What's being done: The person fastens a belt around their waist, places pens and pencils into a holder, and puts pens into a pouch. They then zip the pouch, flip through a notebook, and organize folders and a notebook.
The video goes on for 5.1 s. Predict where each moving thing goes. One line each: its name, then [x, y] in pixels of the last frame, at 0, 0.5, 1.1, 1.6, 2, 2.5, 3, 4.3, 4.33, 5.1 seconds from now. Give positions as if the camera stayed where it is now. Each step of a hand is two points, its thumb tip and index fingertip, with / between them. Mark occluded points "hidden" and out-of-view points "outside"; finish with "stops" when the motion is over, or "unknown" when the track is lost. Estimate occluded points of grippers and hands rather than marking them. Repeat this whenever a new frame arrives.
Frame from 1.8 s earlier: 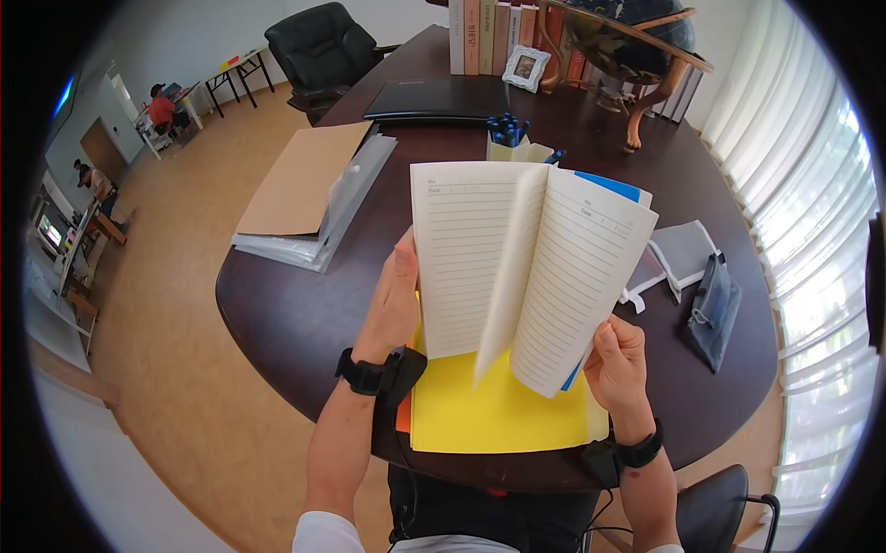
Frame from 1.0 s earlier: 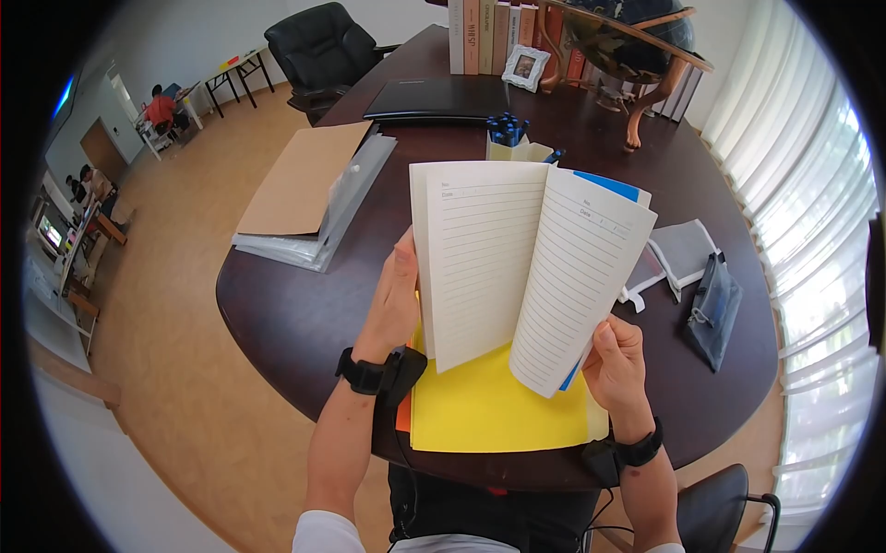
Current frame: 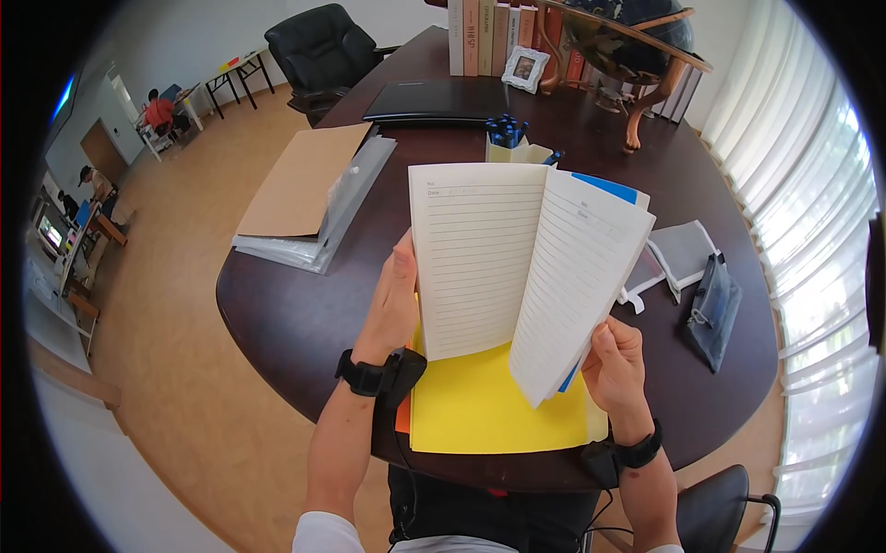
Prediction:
white and gray notebook: [526, 268] [526, 269] [526, 270] [525, 270] [527, 268] [525, 269] [525, 270] [473, 287] [495, 288] [501, 279]
blue and white notebook: [612, 189] [612, 190] [612, 190] [612, 191] [610, 190] [611, 189] [610, 188] [573, 273] [585, 274] [602, 266]
left hand: [398, 243]/[446, 223] [400, 242]/[444, 220] [400, 244]/[445, 221] [400, 244]/[444, 224] [400, 244]/[444, 226] [398, 244]/[438, 215] [399, 242]/[441, 219] [457, 294]/[465, 248] [463, 301]/[472, 253] [453, 328]/[455, 254]
right hand: [599, 331]/[573, 313] [597, 332]/[570, 314] [597, 331]/[568, 315] [596, 332]/[567, 314] [597, 331]/[569, 313] [599, 333]/[570, 316] [597, 331]/[569, 316] [625, 306]/[620, 281] [624, 305]/[622, 280] [634, 319]/[618, 295]

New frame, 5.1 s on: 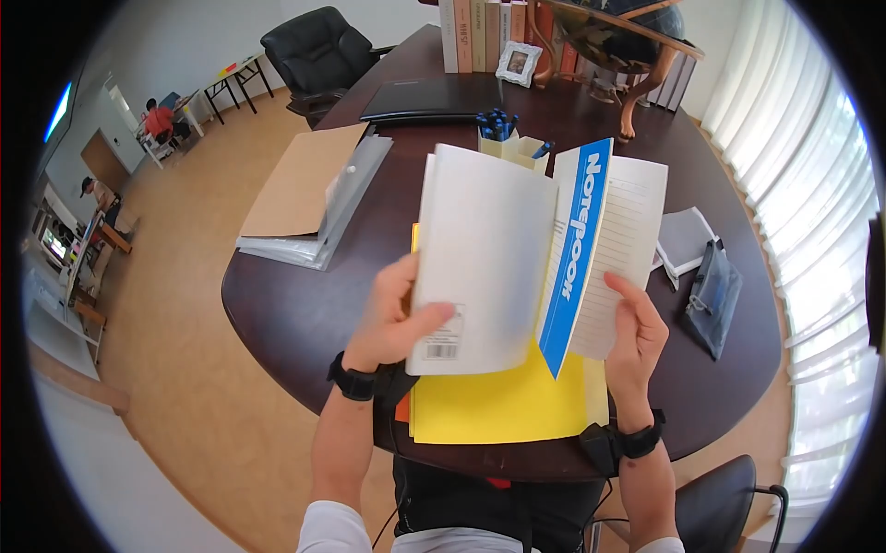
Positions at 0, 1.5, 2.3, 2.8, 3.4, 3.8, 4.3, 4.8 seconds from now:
white and gray notebook: [482, 263] [510, 284] [500, 293] [500, 293] [500, 293] [500, 293] hidden hidden
blue and white notebook: [592, 252] [601, 255] [589, 255] [582, 258] [571, 264] [563, 267] [513, 257] [515, 246]
yellow paper folder: [501, 401] [500, 386] [498, 398] [493, 389] stops
left hand: [445, 315]/[446, 245] [452, 379]/[484, 296] [449, 381]/[465, 283] [446, 371]/[450, 283] [448, 356]/[432, 275] [507, 379]/[489, 250] [483, 333]/[467, 243] [412, 253]/[419, 258]
right hand: [626, 304]/[609, 280] [650, 289]/[635, 271] [640, 285]/[636, 250] [633, 285]/[626, 252] [614, 294]/[617, 254] [597, 315]/[610, 265] [574, 319]/[562, 296] [593, 306]/[583, 290]

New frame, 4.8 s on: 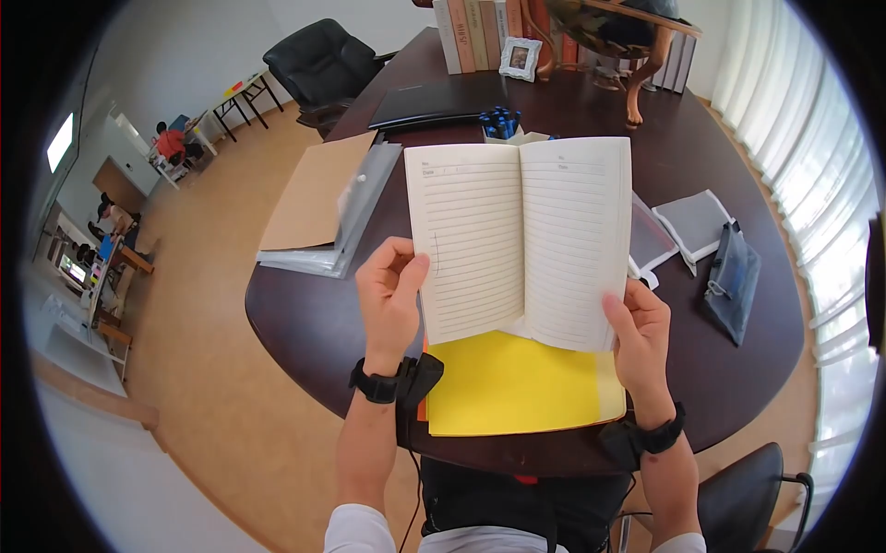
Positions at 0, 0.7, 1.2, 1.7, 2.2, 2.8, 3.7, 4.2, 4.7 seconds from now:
blue and white notebook: [522, 242] [512, 247] [511, 249] [510, 252] [506, 251] [510, 248] [511, 245] [518, 247] [519, 251]
left hand: [422, 256]/[429, 260] [411, 249]/[417, 266] [411, 248]/[418, 264] [412, 248]/[418, 265] [411, 249]/[419, 264] [403, 245]/[414, 238] [415, 245]/[416, 233] [417, 245]/[428, 249] [410, 244]/[426, 256]
right hand: [605, 297]/[594, 282] [584, 312]/[567, 297] [587, 306]/[562, 293] [575, 317]/[553, 303] [577, 310]/[555, 294] [579, 313]/[558, 301] [591, 300]/[565, 294] [597, 301]/[583, 285] [611, 295]/[595, 290]

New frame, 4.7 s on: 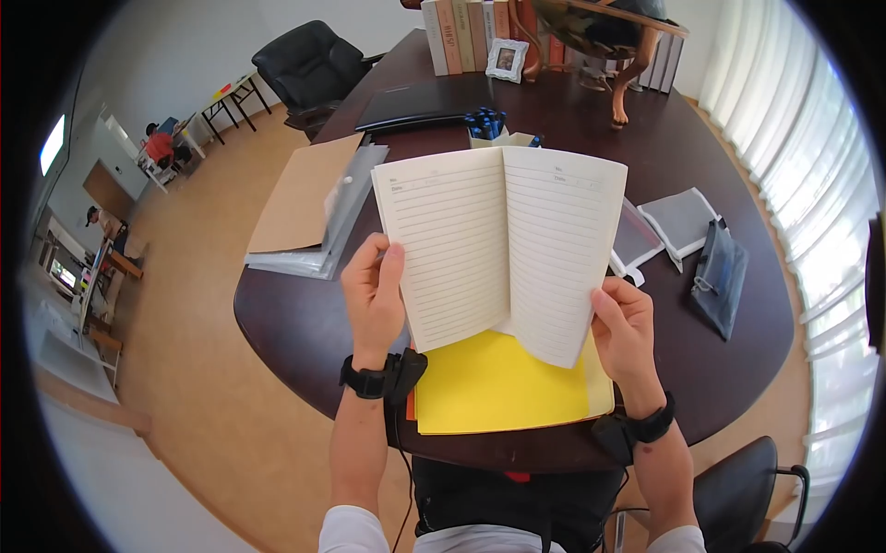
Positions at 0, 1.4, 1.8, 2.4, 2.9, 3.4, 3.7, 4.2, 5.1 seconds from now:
right hand: [596, 291]/[581, 287] [578, 315]/[558, 302] [578, 312]/[557, 300] stops

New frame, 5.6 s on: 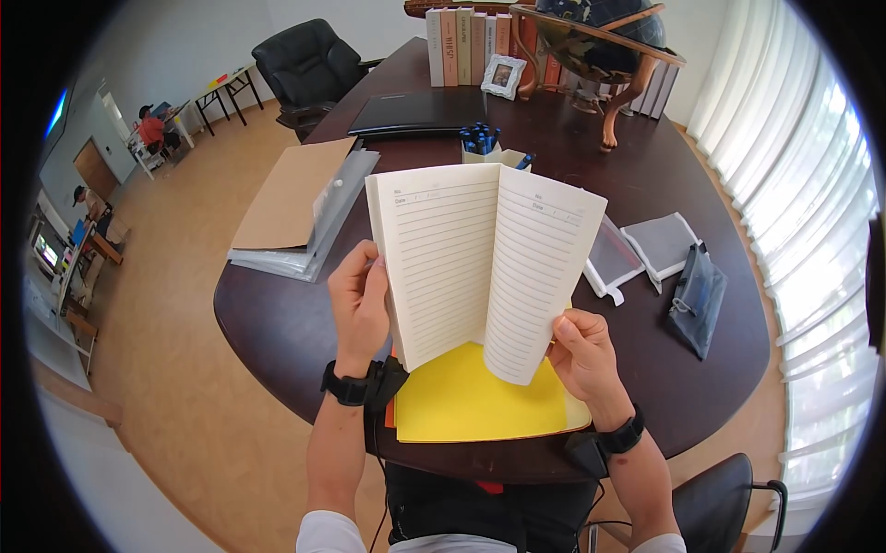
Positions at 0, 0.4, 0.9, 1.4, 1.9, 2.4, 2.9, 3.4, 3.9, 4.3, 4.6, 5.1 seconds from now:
blue and white notebook: [489, 267] [491, 266] [494, 265] [494, 266] [497, 267] [511, 269] stops
left hand: [378, 254]/[395, 269] [384, 254]/[401, 270] [389, 260]/[412, 268] [391, 263]/[415, 268] [415, 279]/[425, 278] [445, 301]/[452, 292] [448, 302]/[455, 290] [445, 297]/[454, 284] [434, 285]/[444, 287] [442, 292]/[450, 288] stops
right hand: [562, 321]/[539, 314] [572, 312]/[551, 307] [566, 319]/[541, 317] [565, 325]/[540, 318] [590, 296]/[570, 297] [599, 295]/[608, 254] [585, 309]/[610, 252] [581, 322]/[611, 252] [572, 333]/[609, 252] [586, 316]/[611, 254] [590, 313]/[611, 252] [572, 337]/[608, 252]

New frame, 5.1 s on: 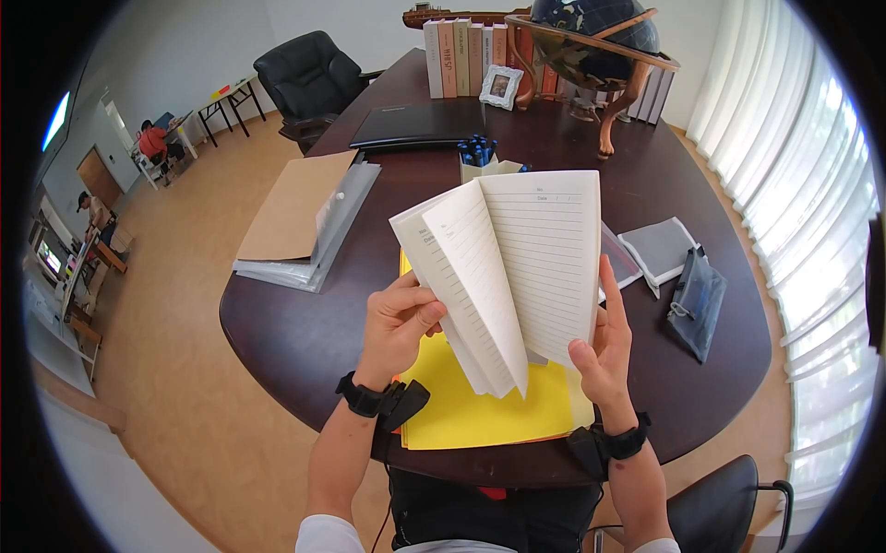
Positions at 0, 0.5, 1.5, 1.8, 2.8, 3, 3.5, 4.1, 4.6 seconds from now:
blue and white notebook: [505, 274] [505, 274] [519, 303] [526, 302] [503, 308] [497, 307] stops
left hand: [443, 306]/[453, 295] [444, 308]/[456, 296] [458, 332]/[458, 316] [460, 334]/[455, 329] [446, 343]/[437, 316] [448, 336]/[439, 314] [292, 234]/[287, 228] [317, 252]/[309, 250] [314, 254]/[311, 254]
right hand: [567, 343]/[601, 259] [563, 343]/[601, 259] [556, 329]/[565, 292] [555, 328]/[569, 293] [533, 343]/[549, 309] [525, 357]/[540, 320] [524, 355]/[541, 310] [525, 353]/[539, 317] [525, 354]/[539, 318]

